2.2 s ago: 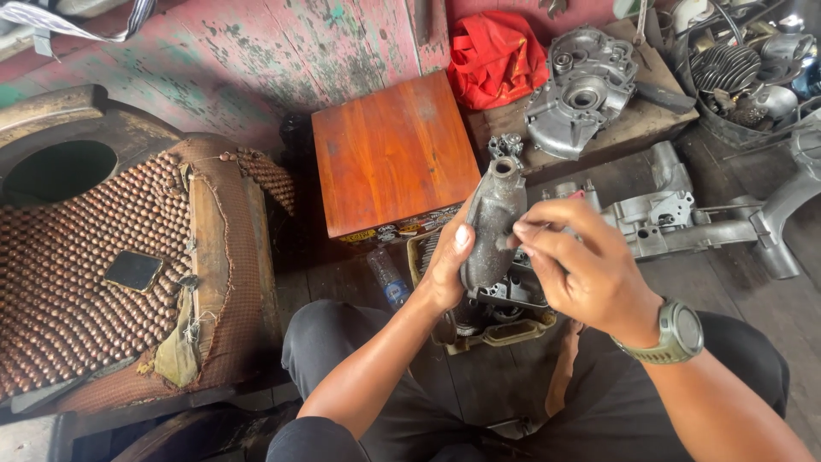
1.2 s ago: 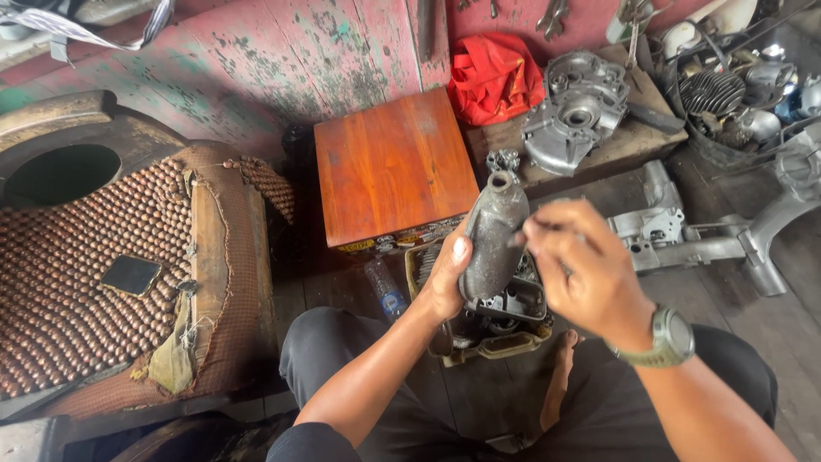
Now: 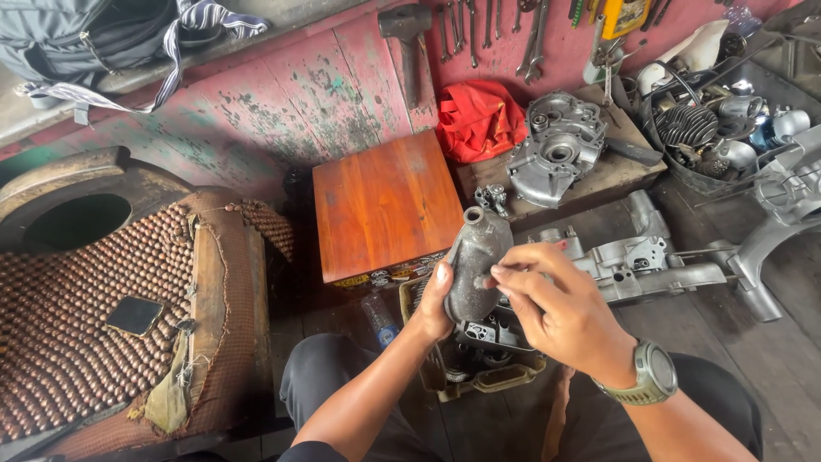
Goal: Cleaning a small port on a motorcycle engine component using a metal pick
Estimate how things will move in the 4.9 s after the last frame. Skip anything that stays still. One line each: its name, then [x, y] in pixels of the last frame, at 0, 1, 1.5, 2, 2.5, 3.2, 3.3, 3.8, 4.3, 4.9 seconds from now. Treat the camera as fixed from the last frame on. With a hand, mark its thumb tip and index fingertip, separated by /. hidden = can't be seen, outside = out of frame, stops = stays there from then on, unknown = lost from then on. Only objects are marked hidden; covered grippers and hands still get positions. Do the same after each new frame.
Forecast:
metal pick with red handle: [489, 281] [500, 266] [499, 268] [489, 281] [488, 283] [501, 264] [493, 280] stops
left hand: [450, 270]/[497, 253] [463, 267]/[507, 242] [458, 269]/[501, 236] [459, 272]/[501, 247] [455, 273]/[501, 244] [455, 271]/[504, 243] [456, 273]/[502, 247] [455, 274]/[503, 250] [453, 275]/[500, 247] [450, 274]/[497, 243]
right hand: [503, 283]/[492, 280] [512, 265]/[506, 264] [511, 269]/[503, 266] [504, 284]/[495, 284] [502, 282]/[491, 281] [516, 266]/[508, 263] [507, 283]/[497, 284] [512, 276]/[501, 279] [508, 276]/[499, 279] [508, 278]/[496, 273]

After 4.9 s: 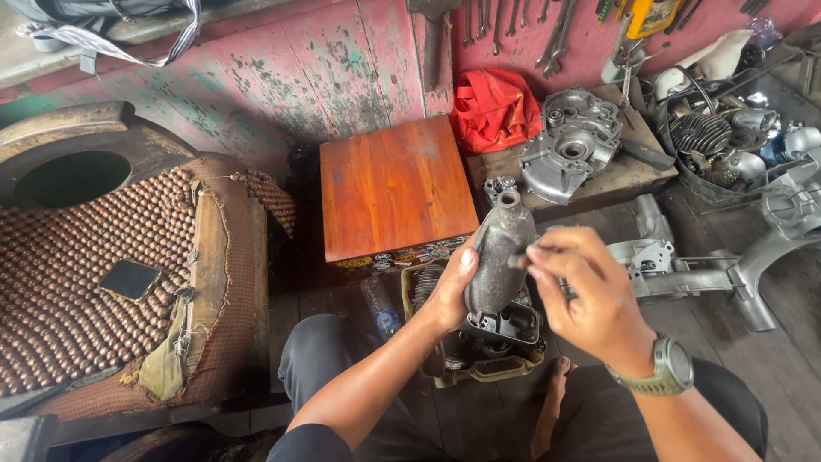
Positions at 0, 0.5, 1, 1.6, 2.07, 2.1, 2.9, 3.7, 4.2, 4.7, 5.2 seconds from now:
grey cast-metal engine cover: [499, 255] [499, 256] [489, 253] [459, 230] [457, 225] [458, 226] [483, 227] [476, 228] [474, 231] [471, 230] [467, 231]
metal pick with red handle: [521, 261] [521, 260] [510, 258] [491, 221] [492, 215] [493, 215] [512, 213] [502, 218] [495, 228] [492, 230] [489, 235]
left hand: [478, 256]/[524, 229] [480, 257]/[526, 230] [470, 252]/[517, 227] [434, 229]/[463, 177] [435, 227]/[470, 177] [435, 228]/[471, 176] [453, 222]/[505, 190] [446, 223]/[501, 209] [442, 228]/[497, 216] [440, 228]/[496, 226] [437, 227]/[496, 232]
right hand: [538, 264]/[527, 258] [536, 263]/[525, 256] [523, 262]/[517, 260] [505, 218]/[492, 217] [503, 210]/[496, 206] [504, 208]/[497, 205] [526, 213]/[527, 212] [515, 216]/[513, 215] [510, 225]/[506, 221] [506, 230]/[505, 230] [502, 235]/[502, 235]

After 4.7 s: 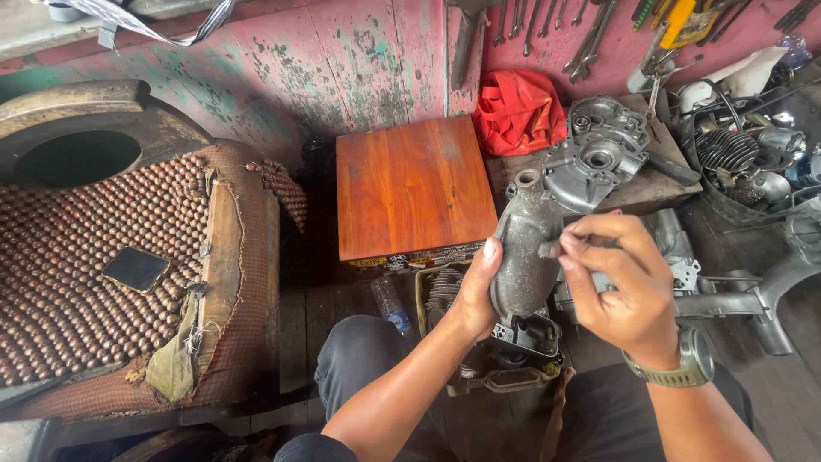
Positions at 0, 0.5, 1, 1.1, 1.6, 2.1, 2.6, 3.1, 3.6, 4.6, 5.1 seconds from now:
right hand: [569, 250]/[569, 250] [564, 255]/[565, 255] [569, 251]/[569, 246] [568, 252]/[567, 247] [563, 251]/[554, 249] [572, 243]/[561, 243] [576, 233]/[568, 234] [575, 241]/[566, 240] [562, 255]/[556, 252] [573, 251]/[565, 249] [580, 239]/[573, 237]

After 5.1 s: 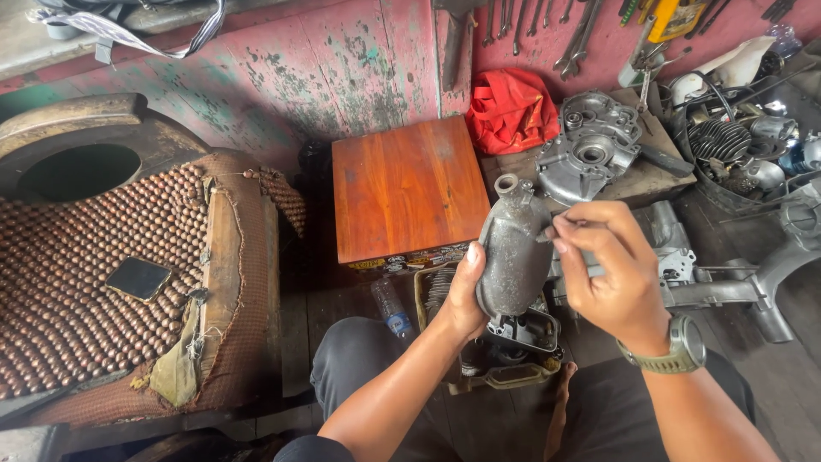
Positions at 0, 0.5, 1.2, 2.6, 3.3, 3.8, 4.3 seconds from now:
metal pick with red handle: [549, 232] [541, 243] [550, 235] [554, 237] [546, 254] [556, 240] [553, 244]
left hand: [483, 242]/[536, 233] [483, 245]/[534, 232] [485, 247]/[536, 239] [500, 257]/[541, 225] stops
right hand: [563, 231]/[556, 230] [553, 241]/[546, 245] [560, 234]/[553, 237] [566, 233]/[559, 237] [558, 250]/[550, 256] [565, 234]/[561, 242] [565, 237]/[559, 243]

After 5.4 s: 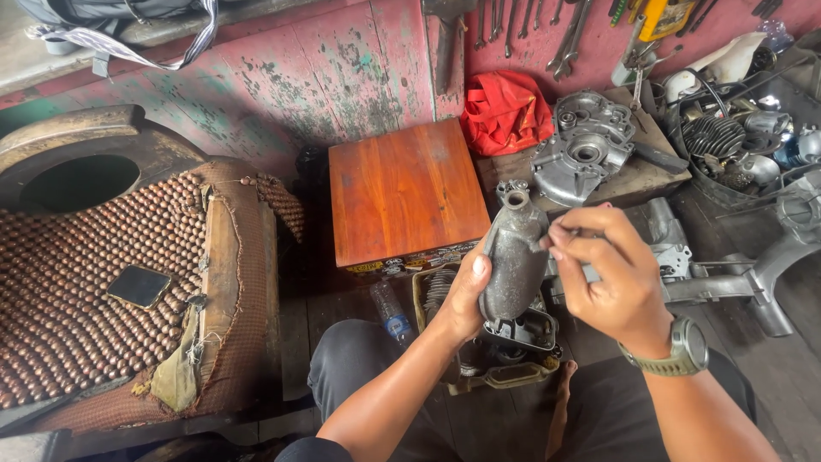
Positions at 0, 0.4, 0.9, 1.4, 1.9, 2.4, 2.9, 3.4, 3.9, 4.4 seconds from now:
metal pick with red handle: [544, 243] [533, 256] [536, 253] [540, 246] [543, 242] [541, 245] [533, 256] [533, 262] [538, 251] [544, 242]
right hand: [557, 235]/[550, 239] [545, 250]/[537, 255] [549, 252]/[542, 258] [549, 243]/[545, 246] [555, 237]/[550, 243] [554, 237]/[550, 244] [546, 253]/[540, 259] [544, 258]/[538, 261] [549, 251]/[547, 251] [554, 239]/[551, 239]

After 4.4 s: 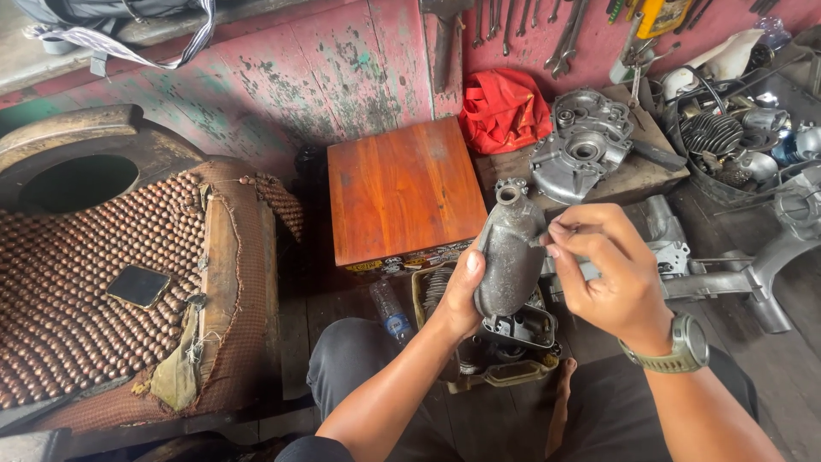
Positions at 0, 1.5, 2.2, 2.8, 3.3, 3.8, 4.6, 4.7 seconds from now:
metal pick with red handle: [543, 239] [536, 255] [544, 240] [538, 251] [540, 247] [543, 241] [545, 238] [535, 256]
right hand: [553, 236]/[550, 236] [548, 253]/[542, 255] [555, 236]/[554, 238] [549, 251]/[543, 249] [548, 247]/[544, 246] [553, 239]/[550, 242] [559, 235]/[552, 236] [548, 253]/[540, 259]

